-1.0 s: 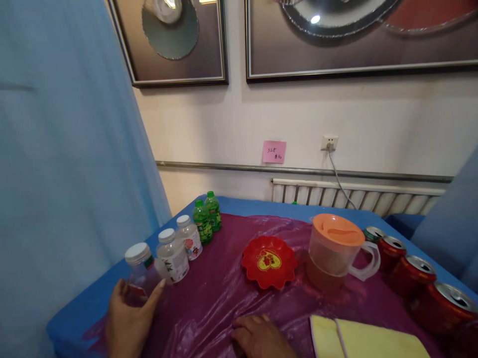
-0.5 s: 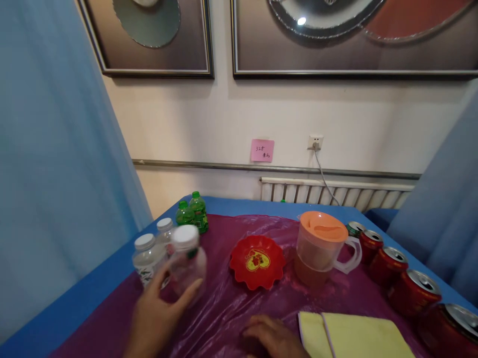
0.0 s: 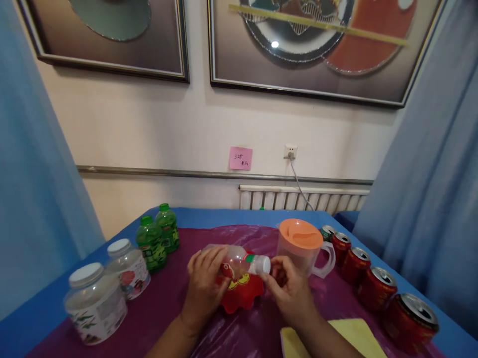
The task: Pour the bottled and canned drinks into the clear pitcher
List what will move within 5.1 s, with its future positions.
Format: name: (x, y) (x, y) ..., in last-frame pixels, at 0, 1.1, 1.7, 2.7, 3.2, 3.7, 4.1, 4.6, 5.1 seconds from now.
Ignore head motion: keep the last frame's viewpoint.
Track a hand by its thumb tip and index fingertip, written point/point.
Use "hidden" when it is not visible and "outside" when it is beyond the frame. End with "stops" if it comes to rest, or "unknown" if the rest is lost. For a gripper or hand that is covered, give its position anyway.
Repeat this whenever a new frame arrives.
white bottle cap: (263, 266) (261, 272) (262, 272) (262, 272) (262, 272) (271, 276) (245, 315) (252, 342) (252, 342)
left hand: (223, 270)/(228, 250) (221, 273)/(230, 254) (220, 276)/(230, 254) (223, 275)/(230, 253) (221, 276)/(230, 253) (227, 268)/(222, 247) (230, 268)/(220, 253) (234, 273)/(226, 255) (236, 276)/(230, 261)
right hand: (262, 275)/(266, 267) (260, 278)/(259, 272) (261, 281)/(265, 256) (263, 282)/(262, 262) (261, 282)/(262, 259) (268, 283)/(269, 265) (245, 330)/(249, 311) outside/(257, 335) unknown

